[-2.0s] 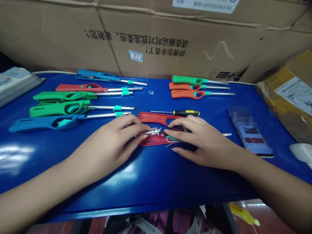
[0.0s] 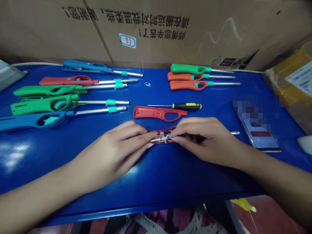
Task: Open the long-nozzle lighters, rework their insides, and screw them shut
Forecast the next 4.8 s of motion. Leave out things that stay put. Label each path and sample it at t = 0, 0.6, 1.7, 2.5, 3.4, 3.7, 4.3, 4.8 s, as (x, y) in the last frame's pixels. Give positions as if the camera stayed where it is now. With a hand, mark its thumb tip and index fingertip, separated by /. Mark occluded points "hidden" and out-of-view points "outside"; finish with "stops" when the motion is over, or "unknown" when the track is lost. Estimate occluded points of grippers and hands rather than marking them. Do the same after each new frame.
left hand: (149, 146)/(162, 137) (152, 147)/(163, 138) (151, 145)/(161, 137) (153, 145)/(162, 137) (152, 144)/(161, 135) (153, 145)/(162, 136) (148, 140)/(157, 133) (149, 138)/(155, 134)
right hand: (175, 138)/(170, 142) (173, 140)/(168, 143) (173, 136)/(170, 140) (173, 138)/(171, 142) (175, 137)/(172, 141) (173, 138)/(170, 143) (176, 136)/(167, 131) (176, 143)/(163, 135)

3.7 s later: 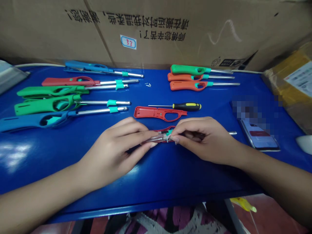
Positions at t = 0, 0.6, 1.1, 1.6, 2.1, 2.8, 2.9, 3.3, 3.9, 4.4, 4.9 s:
red lighter casing half: (159, 114) (159, 114) (159, 114) (159, 114) (159, 114) (159, 114) (159, 114) (160, 114) (162, 120) (162, 132) (162, 134)
clear lighter gas tank: (156, 138) (153, 135) (152, 135) (152, 136) (149, 136) hidden hidden hidden hidden hidden hidden
left hand: (153, 144)/(162, 136) (149, 140)/(157, 133) (150, 137)/(155, 134) (150, 137)/(155, 136) (145, 137)/(149, 135) (149, 140)/(164, 130) (149, 139)/(164, 130) (149, 140)/(165, 132) (143, 129)/(153, 112) (148, 143)/(150, 130) (146, 144)/(151, 133)
right hand: (173, 137)/(171, 142) (176, 135)/(167, 131) (176, 142)/(164, 135) (174, 146)/(159, 136) (182, 133)/(173, 126) (179, 131)/(177, 131) (177, 130)/(176, 132) (181, 121)/(174, 121) (186, 115)/(187, 117) (180, 136)/(174, 127) (180, 137)/(174, 129)

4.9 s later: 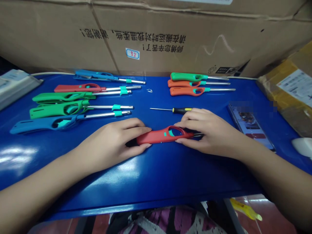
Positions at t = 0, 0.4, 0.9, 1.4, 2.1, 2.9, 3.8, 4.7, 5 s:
left hand: (148, 145)/(152, 135) (149, 145)/(154, 133) (151, 145)/(154, 133) (150, 143)/(153, 133) (149, 143)/(152, 132) (151, 142)/(151, 136) (150, 138)/(150, 138) (159, 145)/(161, 135) (157, 144)/(160, 134)

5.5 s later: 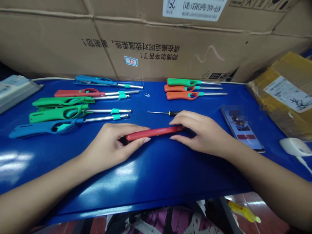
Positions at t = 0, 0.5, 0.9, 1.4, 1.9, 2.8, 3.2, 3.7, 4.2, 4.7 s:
red long-nozzle lighter body: (157, 132) (156, 132) (154, 131) (157, 127) (160, 132) (158, 129) (138, 113) (134, 117) (137, 120) (138, 121)
red lighter casing half: (155, 133) (152, 133) (150, 132) (154, 128) (157, 134) (154, 130) (133, 113) (128, 117) (128, 120) (130, 121)
left hand: (149, 141)/(151, 134) (148, 139)/(151, 133) (151, 139)/(149, 131) (142, 132)/(148, 126) (144, 146)/(154, 132) (140, 136)/(147, 126) (114, 106)/(118, 107) (104, 107)/(107, 109) (109, 108)/(104, 111) (105, 106)/(103, 114)
right hand: (173, 135)/(172, 130) (174, 135)/(173, 133) (176, 131)/(175, 132) (179, 128)/(177, 126) (175, 133)/(171, 127) (173, 136)/(171, 128) (180, 124)/(176, 110) (183, 125)/(180, 121) (184, 128)/(178, 123) (182, 131)/(177, 124)

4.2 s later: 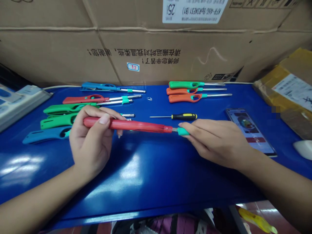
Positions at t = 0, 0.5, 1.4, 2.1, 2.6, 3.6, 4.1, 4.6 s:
red long-nozzle lighter body: (139, 126) (140, 127) (148, 132) (150, 133) (160, 136) (163, 139) (163, 139) (160, 130)
red lighter casing half: (131, 126) (133, 126) (142, 132) (145, 133) (156, 137) (161, 141) (161, 141) (156, 130)
left hand: (112, 115)/(107, 118) (109, 112)/(107, 121) (125, 121)/(124, 131) (132, 124)/(129, 132) (150, 146)/(156, 132) (148, 154)/(158, 136) (148, 152)/(159, 138) (142, 135)/(148, 128)
right hand: (187, 132)/(181, 127) (185, 135)/(179, 128) (182, 138)/(174, 133) (180, 138)/(175, 135) (179, 138)/(176, 128) (176, 138)/(174, 135) (174, 139)/(174, 136) (180, 130)/(177, 126)

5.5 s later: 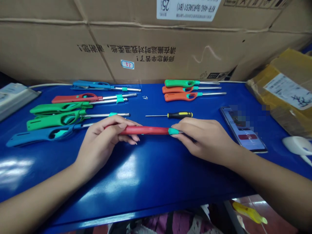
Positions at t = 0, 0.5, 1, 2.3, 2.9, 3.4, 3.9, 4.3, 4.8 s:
red long-nozzle lighter body: (146, 131) (149, 133) (159, 131) (159, 143) (163, 134) (163, 136) (163, 140) (166, 145) (170, 148)
red lighter casing half: (142, 131) (144, 133) (155, 131) (156, 141) (159, 133) (159, 136) (159, 140) (163, 145) (166, 147)
black and yellow screwdriver: (172, 115) (172, 115) (172, 115) (172, 115) (172, 115) (172, 109) (168, 107) (167, 107) (181, 108)
small silver screw: hidden hidden hidden hidden hidden hidden (140, 98) (140, 98) (149, 126)
left hand: (129, 122)/(132, 126) (140, 132)/(147, 131) (150, 137)/(144, 120) (152, 153)/(155, 144) (147, 139)/(149, 132) (145, 136)/(147, 132) (143, 147)/(150, 137) (146, 153)/(154, 140) (148, 158)/(157, 143)
right hand: (176, 133)/(173, 130) (180, 131)/(178, 131) (180, 134)/(177, 125) (170, 146)/(173, 142) (171, 136)/(175, 134) (182, 118)/(179, 108) (180, 112)/(176, 108) (178, 113)/(175, 109) (201, 90)/(196, 98)

